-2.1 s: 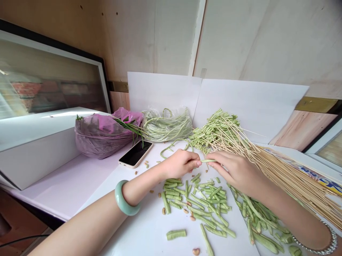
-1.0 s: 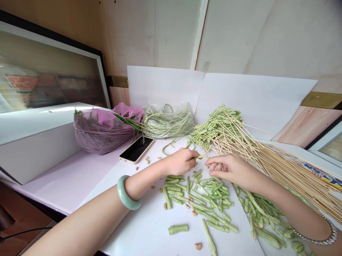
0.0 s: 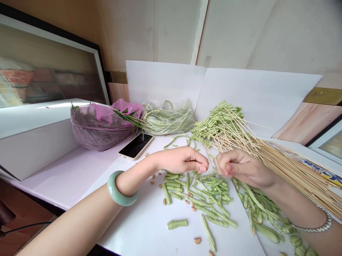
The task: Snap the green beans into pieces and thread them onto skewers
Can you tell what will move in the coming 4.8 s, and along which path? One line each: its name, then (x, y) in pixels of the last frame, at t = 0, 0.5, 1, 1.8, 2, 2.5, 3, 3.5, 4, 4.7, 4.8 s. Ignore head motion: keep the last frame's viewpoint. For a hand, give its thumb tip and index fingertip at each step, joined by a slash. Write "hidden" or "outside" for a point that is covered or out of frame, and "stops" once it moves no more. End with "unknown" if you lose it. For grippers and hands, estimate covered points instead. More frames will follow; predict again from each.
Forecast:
long green bean: (181, 136) (181, 136) (183, 137) (180, 138) (180, 139) (182, 139) (181, 145) (193, 151) (174, 142) (175, 140) (177, 138)
left hand: (207, 169)/(198, 175) (199, 163)/(205, 156) (206, 163)/(197, 169) (195, 161)/(209, 155) (202, 165)/(208, 152) (207, 166)/(197, 170) (211, 175)/(206, 182) (200, 138)/(194, 147) (211, 153)/(199, 147) (206, 158)/(197, 165) (208, 161)/(198, 166)
right hand: (215, 164)/(220, 178) (203, 163)/(201, 157) (205, 161)/(204, 165) (207, 162)/(202, 154) (205, 163)/(203, 163) (204, 165)/(208, 173) (208, 170)/(217, 179) (224, 149)/(233, 162) (203, 164)/(202, 154) (207, 159)/(206, 158) (206, 162)/(204, 164)

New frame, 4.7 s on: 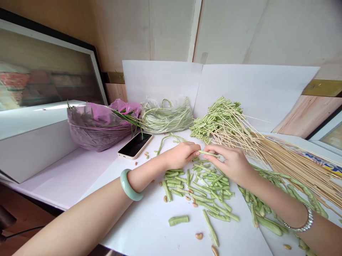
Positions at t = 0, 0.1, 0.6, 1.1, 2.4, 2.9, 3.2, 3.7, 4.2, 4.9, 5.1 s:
long green bean: (174, 137) (175, 135) (172, 139) (175, 138) (169, 142) stops
left hand: (205, 154)/(197, 161) (207, 156)/(198, 162) (215, 163)/(197, 168) (198, 159)/(208, 149) (208, 150)/(208, 159) (205, 155)/(211, 148) (204, 161)/(206, 157) (210, 162)/(202, 163) (214, 170)/(208, 177) (198, 161)/(209, 143) (204, 159)/(207, 153)
right hand: (206, 154)/(205, 154) (206, 157)/(204, 160) (226, 144)/(237, 161) (205, 160)/(205, 154) (222, 139)/(230, 149) (204, 159)/(212, 159) (203, 161)/(208, 162) (209, 158)/(212, 167) (210, 161)/(223, 176) (203, 162)/(204, 157) (207, 159)/(207, 164)

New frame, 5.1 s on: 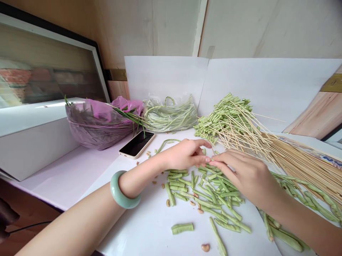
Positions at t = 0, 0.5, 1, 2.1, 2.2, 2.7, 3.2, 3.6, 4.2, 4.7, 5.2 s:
long green bean: (174, 141) (177, 141) (172, 141) (182, 143) (178, 141) (176, 141) (177, 141) (184, 143) (176, 141) (179, 141) (168, 143)
left hand: (211, 162)/(214, 154) (222, 182)/(209, 186) (207, 148)/(214, 151) (237, 189)/(208, 190) (229, 161)/(210, 175) (205, 163)/(209, 161) (222, 166)/(204, 170) (215, 210)/(206, 209) (222, 166)/(208, 172) (195, 163)/(192, 162) (195, 148)/(198, 152)
right hand: (215, 162)/(214, 167) (215, 176)/(237, 192) (210, 165)/(207, 158) (220, 184)/(231, 200) (217, 168)/(218, 180) (211, 162)/(207, 153) (215, 162)/(212, 167) (218, 170)/(229, 183) (213, 167)/(202, 156) (234, 159)/(245, 167) (219, 157)/(218, 148)

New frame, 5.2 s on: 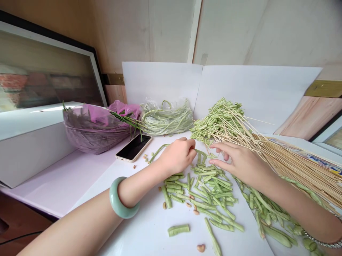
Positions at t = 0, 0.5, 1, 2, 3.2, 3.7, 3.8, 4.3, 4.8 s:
long green bean: (165, 146) (169, 145) (170, 145) (170, 146) (170, 146) (171, 146) (171, 146) (203, 150) (203, 160)
left hand: (191, 150)/(193, 154) (204, 153)/(201, 160) (210, 168)/(201, 175) (214, 148)/(207, 162) (205, 157)/(202, 150) (209, 162)/(198, 167) (211, 165)/(198, 168) (206, 147)/(201, 158) (203, 163)/(209, 155)
right hand: (213, 159)/(212, 150) (212, 156)/(209, 158) (210, 166)/(216, 178) (223, 149)/(222, 160) (204, 162)/(203, 152) (209, 159)/(205, 158) (209, 161)/(204, 164) (211, 161)/(207, 163) (207, 162)/(203, 160)

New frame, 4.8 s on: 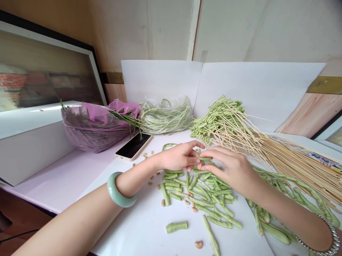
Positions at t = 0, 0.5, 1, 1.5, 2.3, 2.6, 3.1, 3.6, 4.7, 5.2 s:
long green bean: (202, 158) (172, 145) (173, 145) (199, 147) (207, 154) (176, 146) (193, 152) (206, 155) (207, 161) (200, 151)
left hand: (201, 161)/(208, 153) (212, 163)/(199, 169) (219, 165)/(204, 172) (198, 147)/(206, 152) (212, 159)/(199, 165) (215, 169)/(204, 175) (204, 145)/(206, 154) (212, 159)/(202, 160) (218, 164)/(204, 170) (198, 154)/(203, 156)
right hand: (206, 160)/(202, 158) (207, 160)/(202, 164) (219, 149)/(224, 164) (206, 160)/(207, 165) (208, 158)/(205, 156) (209, 161)/(211, 174) (203, 167)/(209, 167) (210, 155)/(210, 157) (216, 150)/(229, 162) (205, 164)/(206, 162)

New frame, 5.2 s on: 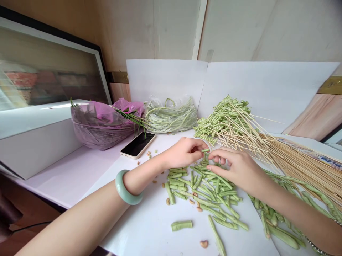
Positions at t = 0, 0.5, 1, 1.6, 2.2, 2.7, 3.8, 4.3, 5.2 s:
long green bean: (205, 151) (213, 154) (214, 169) (225, 167) (223, 165) (226, 169) (215, 155) (217, 158) (226, 174)
left hand: (203, 154)/(208, 156) (211, 159)/(204, 163) (216, 172)/(209, 178) (230, 167)/(218, 177) (232, 169)/(214, 173) (235, 169)/(220, 180) (223, 160)/(207, 154) (220, 159)/(207, 166) (241, 186)/(228, 190)
right hand: (210, 164)/(211, 162) (217, 155)/(213, 156) (213, 168)/(225, 183) (230, 163)/(234, 178) (214, 168)/(227, 181) (225, 166)/(248, 181) (215, 157)/(218, 160) (216, 160)/(212, 165) (243, 180)/(246, 187)

